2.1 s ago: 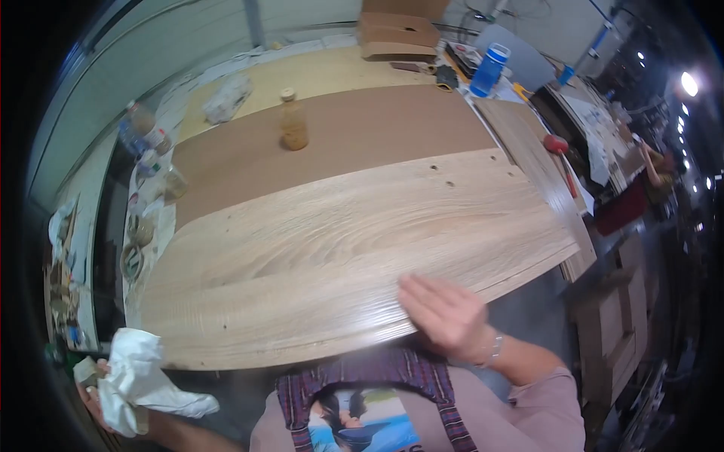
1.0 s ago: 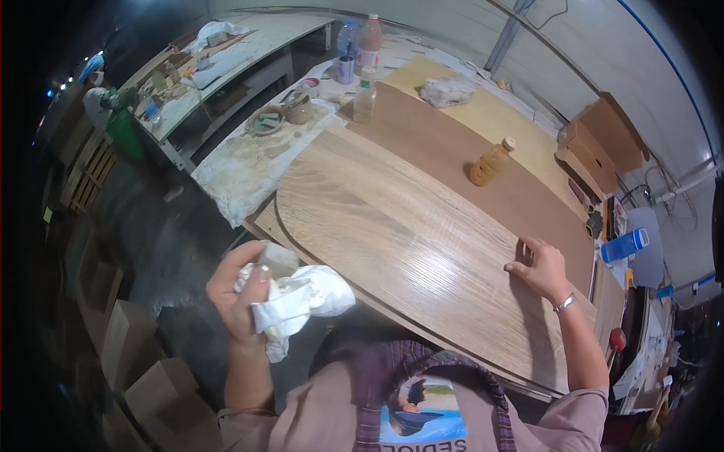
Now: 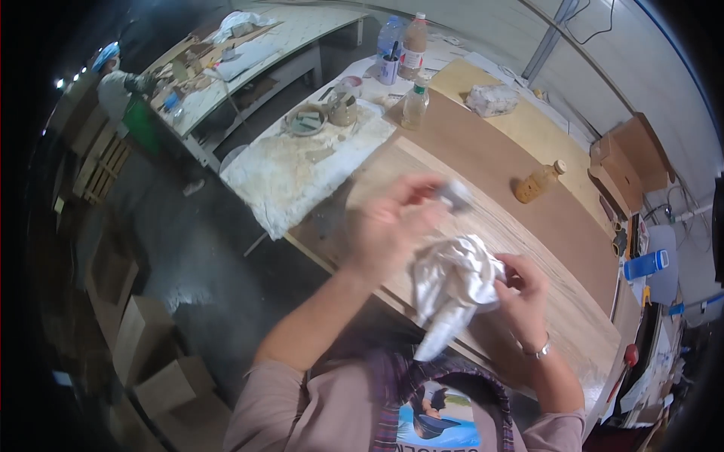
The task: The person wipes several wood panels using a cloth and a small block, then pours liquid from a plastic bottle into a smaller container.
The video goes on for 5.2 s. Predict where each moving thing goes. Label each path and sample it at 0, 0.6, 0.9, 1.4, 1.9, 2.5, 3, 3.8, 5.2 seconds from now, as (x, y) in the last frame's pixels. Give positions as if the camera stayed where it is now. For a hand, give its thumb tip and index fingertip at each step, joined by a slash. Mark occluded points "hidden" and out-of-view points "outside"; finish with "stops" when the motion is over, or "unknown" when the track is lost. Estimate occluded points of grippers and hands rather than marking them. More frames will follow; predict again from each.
white cloth: (455, 282) (433, 254) (434, 255) (433, 253) (417, 215) (445, 276) (331, 178) (314, 158) (549, 300)
small gray block: (455, 195) (321, 156) (319, 158) (331, 143) (406, 162) (457, 158) (417, 138) (487, 190) (626, 333)
left hand: (431, 201)/(433, 176) (318, 161)/(321, 153) (316, 161)/(318, 154) (320, 142)/(326, 143) (394, 169)/(403, 148) (396, 290)/(426, 274) (298, 184)/(299, 168) (290, 160)/(288, 152) (518, 313)/(541, 291)
right hand: (495, 285)/(503, 248) (436, 289)/(442, 232) (436, 290)/(444, 234) (430, 288)/(441, 234) (429, 201)/(446, 154) (452, 158)/(458, 155) (408, 138)/(420, 142) (482, 187)/(489, 195) (624, 330)/(624, 336)

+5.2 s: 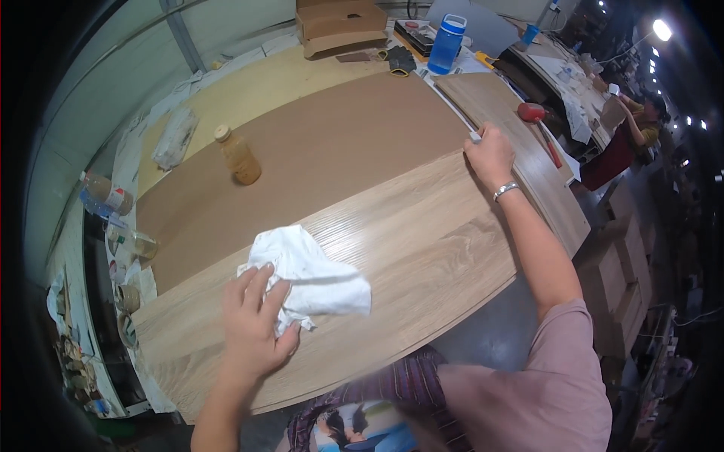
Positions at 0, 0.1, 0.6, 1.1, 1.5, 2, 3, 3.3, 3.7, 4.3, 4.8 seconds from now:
white cloth: (305, 277) (305, 274) (308, 269) (333, 263) (335, 261) (335, 259) (332, 257) (337, 256) (337, 255) (341, 259) (217, 328)
small gray block: (475, 137) (466, 137) (478, 134) (491, 135) (484, 151) (497, 167) (517, 276) (529, 264) (526, 270) (508, 282) (364, 369)
left hand: (293, 325)/(283, 289) (295, 322)/(288, 283) (296, 320)/(287, 282) (317, 310)/(311, 271) (321, 307)/(314, 268) (316, 308)/(313, 269) (305, 300)/(309, 260) (307, 296)/(314, 256) (309, 298)/(312, 260) (309, 298)/(314, 261) (191, 349)/(193, 331)
right hand: (469, 139)/(478, 141) (465, 139)/(473, 141) (474, 138)/(479, 139) (486, 137)/(488, 135) (481, 153)/(481, 149) (494, 171)/(496, 168) (512, 278)/(521, 274) (521, 263)/(529, 264) (533, 270)/(528, 267) (501, 283)/(513, 280) (355, 368)/(369, 369)

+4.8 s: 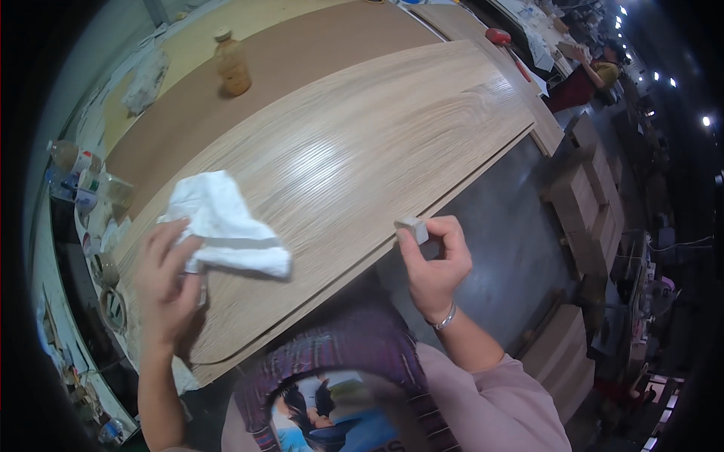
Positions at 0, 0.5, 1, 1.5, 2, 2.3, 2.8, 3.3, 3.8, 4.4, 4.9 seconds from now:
white cloth: (224, 228) (144, 197) (143, 197) (141, 203) (119, 195) (66, 262) (86, 257) (122, 351) (160, 334) (502, 128) (534, 166)
small gray block: (412, 229) (292, 319) (198, 371) (206, 370) (147, 325) (127, 268) (180, 185) (188, 185) (509, 169) (579, 193) (581, 152)
left hand: (190, 272)/(193, 241) (133, 239)/(127, 223) (134, 235)/(131, 220) (137, 233)/(135, 223) (109, 220)/(115, 206) (69, 281)/(71, 268) (100, 288)/(82, 265) (123, 370)/(122, 364) (154, 363)/(156, 358) (492, 161)/(505, 151) (546, 193)/(554, 176)
right hand: (400, 233)/(419, 226) (288, 320)/(298, 317) (207, 367)/(189, 367) (221, 366)/(198, 366) (154, 319)/(141, 323) (132, 271)/(120, 274) (177, 189)/(182, 184) (183, 190)/(187, 182) (522, 169)/(517, 158) (584, 194)/(582, 193) (581, 152)/(584, 148)

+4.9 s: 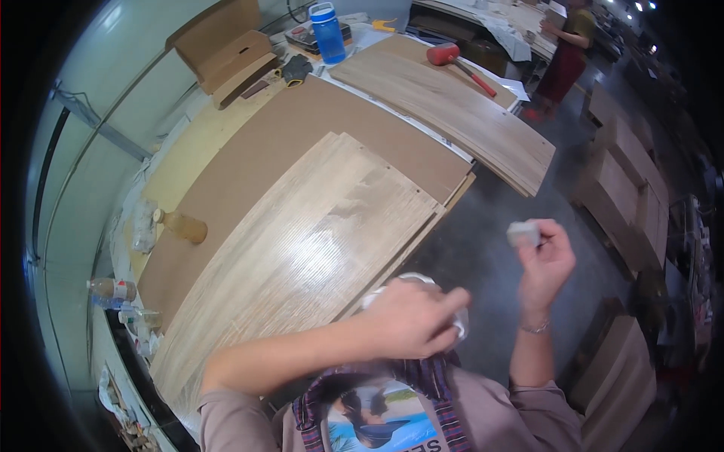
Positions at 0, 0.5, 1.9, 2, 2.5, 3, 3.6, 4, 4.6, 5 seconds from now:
white cloth: (424, 294) (250, 316) (309, 112) (326, 101) (404, 220) (340, 159) (297, 323) (253, 379) (195, 435) (192, 346)
small gray block: (523, 234) (304, 310) (366, 261) (366, 260) (360, 277) (366, 267) (284, 329) (237, 362) (179, 427) hidden
left hand: (444, 327)/(461, 298) (297, 329)/(285, 299) (294, 135)/(294, 133) (311, 130)/(312, 125) (398, 228)/(420, 211) (322, 151)/(335, 134) (294, 318)/(276, 286) (241, 373)/(227, 348) (180, 432)/(173, 418) (181, 341)/(186, 327)
right hand: (520, 235)/(529, 224) (301, 320)/(294, 300) (368, 262)/(365, 251) (371, 261)/(367, 248) (369, 282)/(363, 266) (373, 267)/(367, 255) (307, 307)/(295, 277) (250, 368)/(235, 342) (287, 344)/(268, 338) (301, 370)/(270, 341)

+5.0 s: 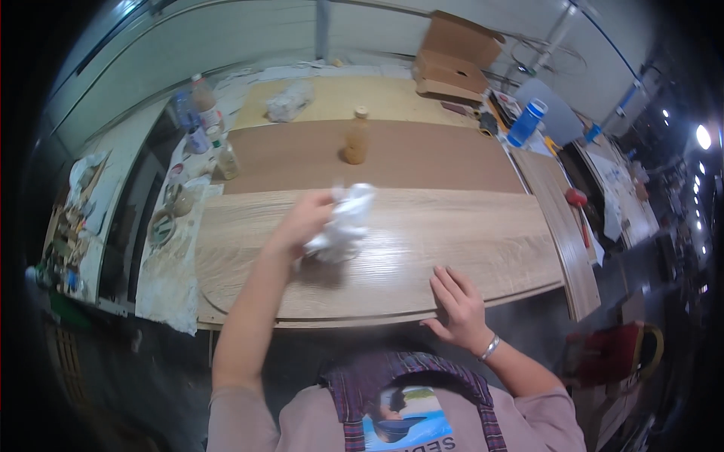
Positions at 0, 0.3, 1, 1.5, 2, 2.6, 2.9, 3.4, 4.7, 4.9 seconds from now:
white cloth: (343, 223) (393, 206) (333, 204) (166, 322) (426, 266) (485, 247) (474, 253) (458, 254) (535, 255) (506, 265)
small gray block: hidden hidden hidden hidden hidden hidden (470, 236) (453, 232) (532, 235) (516, 241)
wood panel with a rounded corner: (385, 254) (385, 254) (414, 276) (409, 183) (569, 191) (544, 231) (539, 233) (542, 240) (559, 208) (559, 208)
left hand: (345, 209)/(354, 205) (397, 198)/(396, 198) (348, 191)/(357, 181) (146, 285)/(165, 282) (426, 228)/(432, 239) (488, 229)/(483, 231) (473, 231)/(470, 235) (455, 232)/(452, 235) (525, 254)/(527, 229) (504, 260)/(507, 232)
right hand: (425, 320)/(436, 279) (429, 317)/(441, 277) (448, 321)/(450, 304) (481, 158)/(507, 155) (620, 194)/(623, 209) (586, 230)/(587, 239) (576, 229)/(578, 235) (575, 238)/(577, 246) (537, 242)/(531, 228) (513, 253)/(508, 230)

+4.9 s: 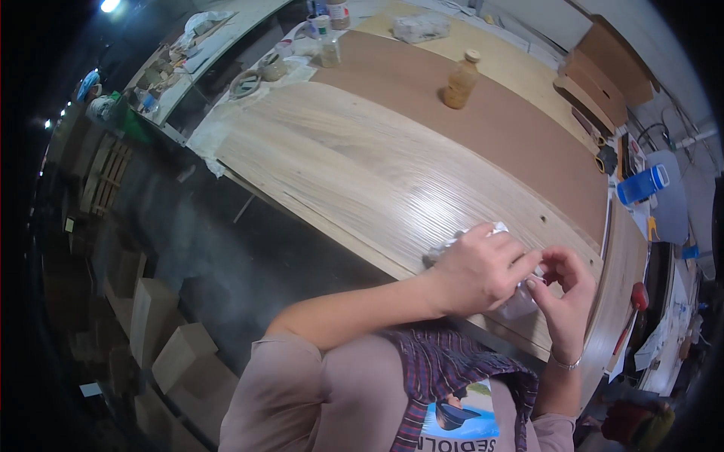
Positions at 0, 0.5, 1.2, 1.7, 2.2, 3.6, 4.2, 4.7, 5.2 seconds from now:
white cloth: (509, 288) (464, 239) (397, 210) (380, 201) (478, 277) (536, 334) (534, 415) (523, 370) (528, 379)
small gray block: (540, 271) (524, 234) (447, 201) (406, 199) (484, 271) (573, 335) (556, 423) (549, 367) (550, 382)
dark gray square sanding pad: hidden hidden hidden (238, 134) (277, 171) (478, 281) (567, 338) (564, 335) (577, 335)
left hand: (512, 282)/(536, 251) (389, 215)/(388, 140) (274, 143)/(280, 129) (233, 164)/(241, 129) (260, 186)/(287, 171) (452, 293)/(487, 291) (541, 346)/(569, 343) (540, 342)/(566, 341) (552, 337)/(583, 337)
right hand: (528, 282)/(541, 253) (520, 240)/(540, 220) (444, 222)/(454, 181) (405, 211)/(398, 177) (483, 285)/(489, 261) (564, 339)/(586, 330) (552, 421)/(563, 422) (543, 367)/(554, 364) (545, 382)/(556, 381)

